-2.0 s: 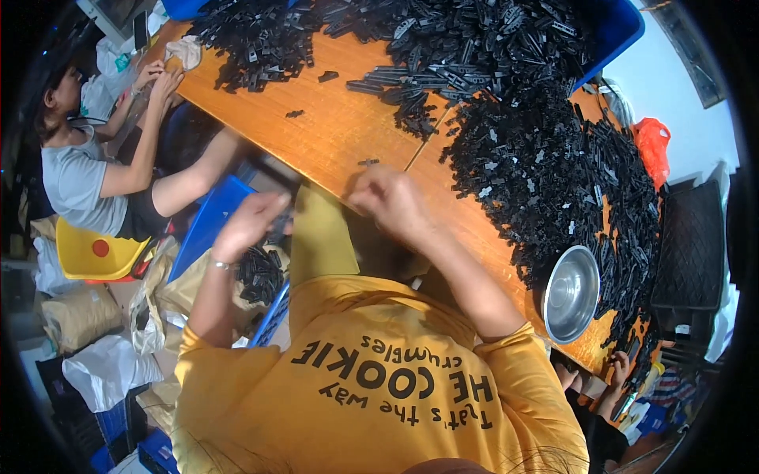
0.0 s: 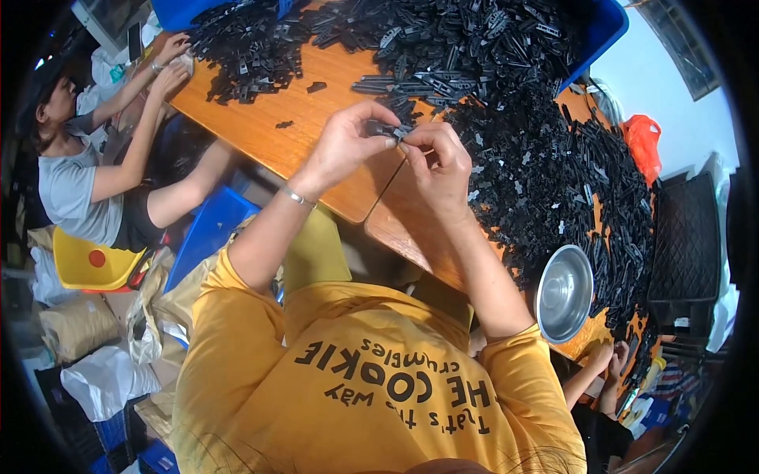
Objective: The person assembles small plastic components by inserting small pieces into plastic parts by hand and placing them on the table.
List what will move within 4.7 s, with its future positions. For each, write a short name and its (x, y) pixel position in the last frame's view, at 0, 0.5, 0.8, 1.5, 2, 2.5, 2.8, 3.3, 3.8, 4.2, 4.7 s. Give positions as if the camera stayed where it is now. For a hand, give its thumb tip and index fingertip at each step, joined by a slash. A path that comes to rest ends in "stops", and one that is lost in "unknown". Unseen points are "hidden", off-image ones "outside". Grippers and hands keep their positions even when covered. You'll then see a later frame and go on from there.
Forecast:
long black plastic part: (382, 129) (391, 139) (392, 153) (382, 144) (306, 173) hidden hidden hidden hidden hidden hidden
long black plastic part: hidden hidden hidden hidden hidden hidden hidden hidden (391, 118) (405, 126) (403, 136)
small black plastic insert: (285, 124) (285, 124) (285, 124) (285, 124) (285, 124) hidden hidden hidden (404, 138) (418, 133) (413, 136)
left hand: (391, 140)/(396, 123) (387, 135)/(395, 127) (394, 153)/(407, 137) (387, 156)/(389, 132) (311, 182)/(313, 166) (220, 192)/(220, 184) (338, 102)/(340, 95) (386, 118)/(380, 112) (381, 115)/(384, 114) (389, 121)/(401, 116) (400, 142)/(413, 124)
right hand: (405, 144)/(411, 140) (411, 137)/(418, 134) (408, 139)/(416, 136) (390, 161)/(400, 156) (310, 204)/(331, 196) (289, 134)/(286, 128) (311, 149)/(307, 146) (368, 185)/(367, 179) (410, 149)/(412, 142) (428, 141)/(431, 133) (419, 147)/(423, 141)

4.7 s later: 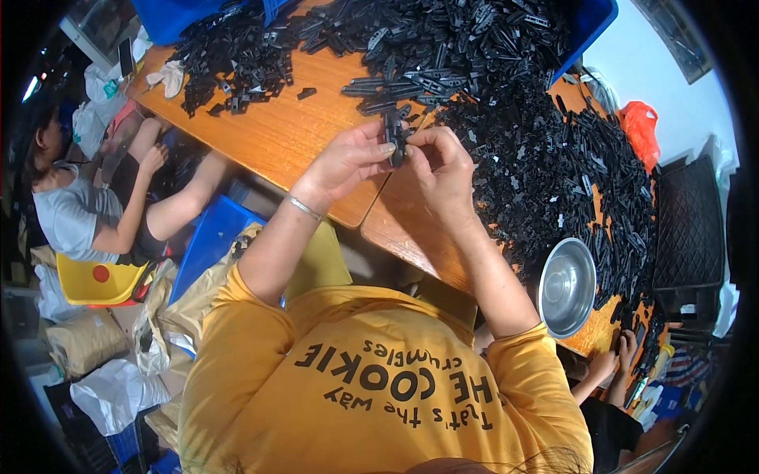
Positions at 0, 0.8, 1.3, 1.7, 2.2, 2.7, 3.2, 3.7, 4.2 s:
long black plastic part: (394, 137) (391, 148) (376, 159) hidden hidden hidden hidden hidden hidden
long black plastic part: hidden hidden hidden hidden (396, 115) (394, 103) (368, 117) (378, 121) (381, 123)
left hand: (391, 144)/(404, 125) (395, 160)/(397, 132) (386, 171)/(388, 153) (272, 231)/(271, 230) (386, 118)/(384, 110) (392, 112)/(385, 110) (361, 121)/(365, 117) (374, 127)/(379, 111) (378, 134)/(380, 117)
right hand: (411, 148)/(415, 142) (405, 158)/(410, 152) (380, 181)/(396, 171) (365, 191)/(374, 186) (401, 139)/(404, 132) (394, 152)/(395, 145) (396, 130)/(400, 123) (396, 131)/(402, 129) (393, 135)/(400, 133)

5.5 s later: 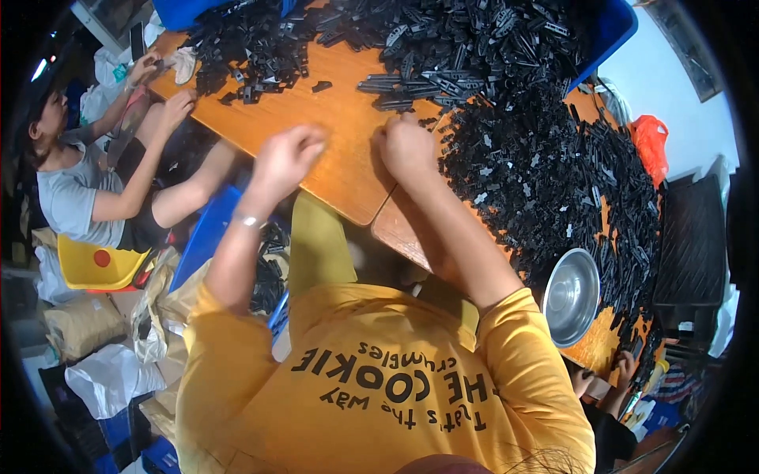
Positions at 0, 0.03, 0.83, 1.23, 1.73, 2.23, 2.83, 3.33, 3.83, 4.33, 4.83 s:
long black plastic part: hidden hidden (392, 111) (389, 115) (398, 122) (403, 133) (389, 136) (379, 149) (279, 211) hidden hidden
left hand: (311, 159)/(312, 148) (327, 143)/(327, 132) (380, 117)/(379, 107) (379, 121)/(378, 109) (399, 134)/(399, 112) (388, 134)/(399, 123) (390, 145)/(395, 126) (388, 161)/(390, 139) (284, 220)/(290, 211) (363, 95)/(364, 86) (360, 94)/(359, 93)
right hand: (383, 139)/(391, 136) (383, 139)/(390, 136) (398, 153)/(409, 145) (405, 142)/(413, 138) (413, 136)/(421, 133) (410, 138)/(417, 134) (406, 143)/(414, 140) (385, 167)/(402, 161) (342, 206)/(357, 201) (403, 157)/(405, 151) (397, 158)/(403, 151)

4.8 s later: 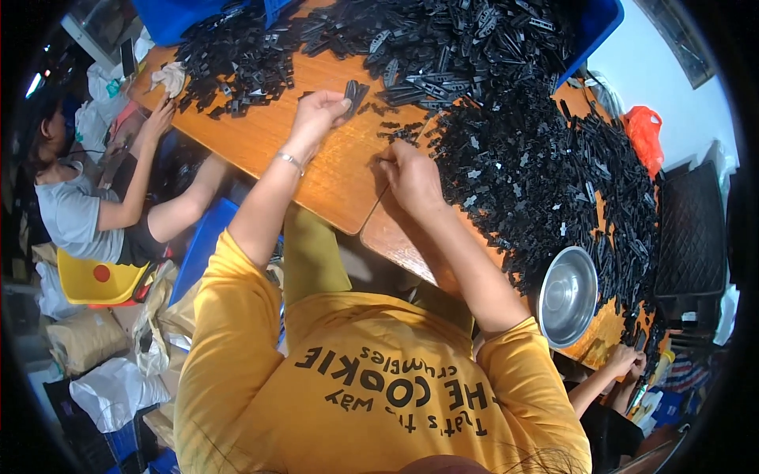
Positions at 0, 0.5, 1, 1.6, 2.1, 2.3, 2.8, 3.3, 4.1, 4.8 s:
long black plastic part: (350, 98) (371, 121) (372, 122) (375, 136) (366, 147) (343, 164) hidden hidden hidden hidden
long black plastic part: (359, 97) (352, 98) (352, 98) (352, 98) (352, 98) (352, 98) (352, 98) (359, 91) (375, 121) (378, 131)
small black plastic insert: hidden hidden hidden hidden hidden hidden hidden hidden (387, 125) (382, 143)
left hand: (343, 102)/(343, 102) (361, 125)/(369, 114) (362, 124)/(374, 112) (371, 139)/(379, 117) (376, 161)/(378, 141) (353, 171)/(354, 157) (244, 212)/(248, 206) (363, 101)/(352, 88) (366, 119)/(374, 107) (364, 120)/(378, 115)
right hand: (383, 165)/(388, 158) (386, 136)/(397, 134) (390, 139)/(397, 135) (387, 140)/(393, 138) (366, 173)/(387, 165) (340, 191)/(366, 185) (384, 142)/(390, 138) (382, 142)/(387, 141) (393, 135)/(400, 131) (392, 148)/(396, 141)

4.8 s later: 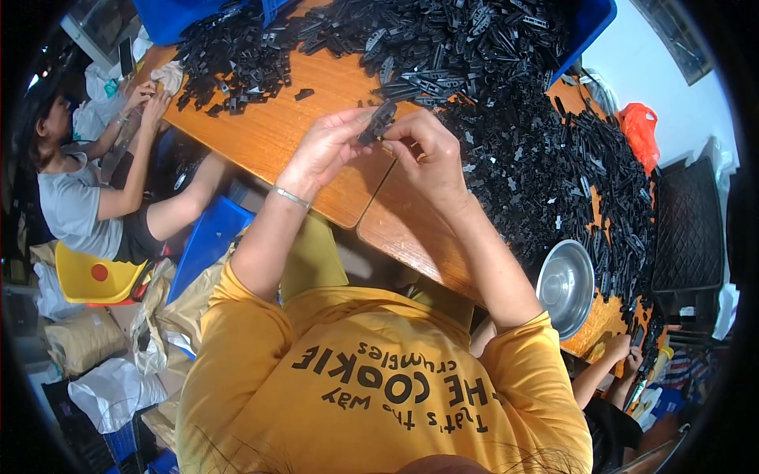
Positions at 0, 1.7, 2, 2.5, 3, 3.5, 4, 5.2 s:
long black plastic part: hidden hidden hidden hidden (407, 129) (402, 125) (392, 130) (382, 134)
left hand: (363, 115)/(377, 111) (264, 241)/(277, 224) (358, 116)/(358, 105) (398, 96)/(393, 91) (405, 132)/(411, 129) (397, 129)/(409, 122) (388, 128)/(399, 118) (386, 144)/(390, 129)
right hand: (391, 141)/(395, 134) (346, 209)/(353, 198) (392, 151)/(394, 150) (397, 149)/(399, 145) (415, 136)/(424, 132) (411, 137)/(419, 134) (408, 139)/(414, 136) (379, 159)/(397, 152)

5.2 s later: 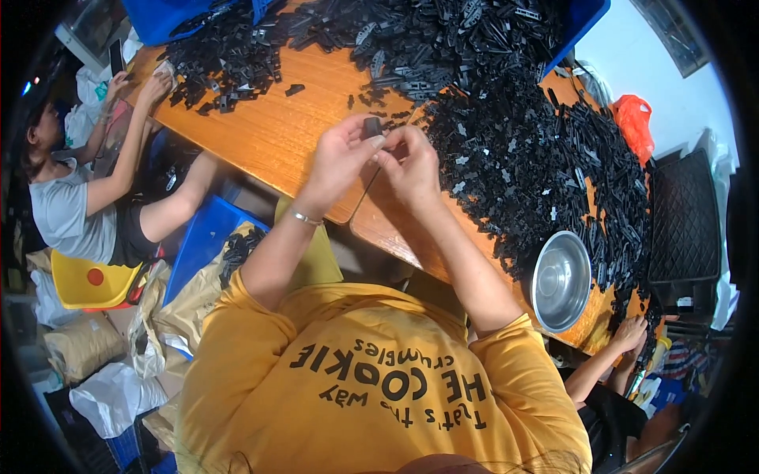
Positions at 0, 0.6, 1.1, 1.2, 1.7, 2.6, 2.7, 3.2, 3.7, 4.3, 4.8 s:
long black plastic part: hidden hidden hidden hidden (378, 97) (383, 106) (383, 106) (379, 112) (378, 123) (368, 136) (301, 216)
small black plastic insert: hidden hidden hidden hidden hidden (401, 109) (400, 109) (393, 117) (389, 125) hidden hidden
left hand: (377, 138)/(381, 123) (276, 163)/(279, 155) (381, 83)/(378, 78) (379, 85)/(376, 81) (371, 105)/(367, 94) (391, 116)/(394, 101) (391, 117)/(393, 100) (388, 124)/(391, 108) (385, 134)/(389, 122) (380, 146)/(384, 135) (294, 214)/(301, 202)
right hand: (370, 154)/(388, 146) (386, 135)/(384, 133) (380, 137)/(378, 131) (381, 141)/(378, 134) (378, 145)/(378, 136) (413, 117)/(413, 104) (413, 117)/(412, 103) (402, 123)/(404, 116) (401, 129)/(399, 122) (387, 147)/(393, 139) (326, 215)/(335, 206)

